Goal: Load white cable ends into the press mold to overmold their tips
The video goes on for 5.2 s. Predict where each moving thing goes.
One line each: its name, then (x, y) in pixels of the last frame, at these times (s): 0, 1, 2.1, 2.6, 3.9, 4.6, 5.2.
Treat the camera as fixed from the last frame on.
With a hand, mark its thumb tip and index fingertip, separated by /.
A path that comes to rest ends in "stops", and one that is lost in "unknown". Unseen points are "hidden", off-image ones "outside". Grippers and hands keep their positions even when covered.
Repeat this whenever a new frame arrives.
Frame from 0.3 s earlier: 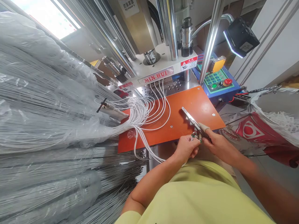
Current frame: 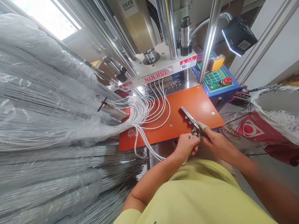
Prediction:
bunch of white cables with green connector ends: (160, 157) hidden (163, 154) (163, 154) (167, 157) (170, 152) (175, 155)
right hand: (204, 136)/(198, 127) (200, 139)/(198, 125) (199, 139)/(196, 129) stops

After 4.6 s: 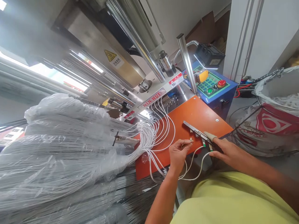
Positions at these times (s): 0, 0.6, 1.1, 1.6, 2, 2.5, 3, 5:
metal connector jig bar: (200, 134) (199, 133) (199, 134) (199, 133) (199, 134) (199, 133) (199, 133) (207, 132)
bunch of white cables with green connector ends: (185, 172) (191, 174) (191, 175) (187, 171) stops
left hand: (191, 143)/(190, 142) (197, 142)/(199, 143) (196, 142)/(199, 142) (189, 138)/(194, 137) (185, 136)/(185, 132) (190, 137)/(193, 136) (189, 136)/(194, 135) unknown
right hand: (209, 152)/(205, 140) (209, 152)/(206, 143) (209, 151)/(207, 146) (208, 150)/(206, 143) (208, 151)/(205, 141) (209, 149)/(203, 134) (209, 150)/(203, 134) (246, 178)/(237, 169)

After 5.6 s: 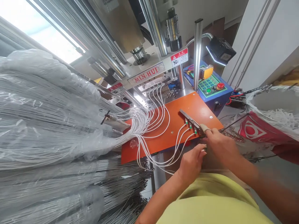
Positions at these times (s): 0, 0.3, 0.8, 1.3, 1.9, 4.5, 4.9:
metal connector jig bar: (193, 123) (195, 123) (194, 122) (194, 122) (194, 120) (188, 121) (188, 121)
bunch of white cables with green connector ends: (174, 159) (174, 156) (174, 155) (174, 154) (173, 157) (177, 146) (177, 146)
left hand: (203, 154)/(205, 147) (199, 145)/(203, 141) (197, 142)/(203, 138) (197, 142)/(203, 137) (196, 137)/(200, 136) (152, 93)/(157, 94) (157, 91)/(161, 92)
right hand: (207, 137)/(205, 126) (206, 137)/(203, 132) (206, 136)/(201, 128) (206, 136)/(201, 128) (202, 138)/(203, 126) (168, 91)/(167, 90) (160, 79)/(163, 79)

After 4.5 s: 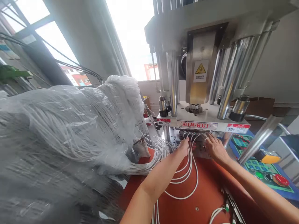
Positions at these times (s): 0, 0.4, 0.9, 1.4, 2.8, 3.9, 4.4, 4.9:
metal connector jig bar: (235, 208) (235, 208) (235, 208) (235, 208) (236, 200) (237, 194) (235, 196) (227, 176)
metal connector jig bar: (196, 134) (197, 132) (207, 134) (220, 155) (247, 166) stops
bunch of white cables with green connector ends: (216, 214) (216, 214) (216, 214) (216, 214) outside outside outside outside
bunch of white cables with molded tips: (191, 163) (195, 156) (199, 165) (159, 142) hidden hidden hidden hidden
left hand: (191, 137)/(195, 140) (197, 137)/(200, 140) (214, 149)/(210, 155) (150, 121)/(149, 125) (223, 189)/(224, 189) (222, 189)/(225, 193) (219, 190)/(226, 181) (211, 174)/(215, 163)
right hand: (211, 146)/(209, 143) (203, 127)/(206, 128) (202, 131)/(203, 130) (224, 154)/(225, 156) outside outside/(246, 219) outside/(251, 214) (243, 197)/(246, 178)

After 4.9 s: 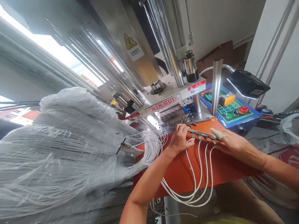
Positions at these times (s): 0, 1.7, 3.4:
metal connector jig bar: (202, 134) (170, 110) (174, 110)
bunch of white cables with green connector ends: (201, 177) (181, 142) (179, 143)
left hand: (192, 139)/(191, 130) (159, 117)/(161, 112) (172, 120)/(172, 113)
right hand: (216, 143)/(212, 129) (176, 110)/(176, 106) (182, 111)/(172, 110)

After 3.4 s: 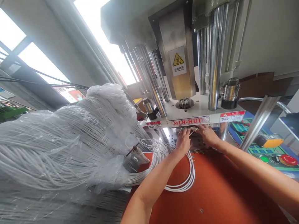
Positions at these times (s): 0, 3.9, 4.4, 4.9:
left hand: (189, 139)/(192, 132) outside outside outside
right hand: (203, 133)/(192, 128) outside outside outside

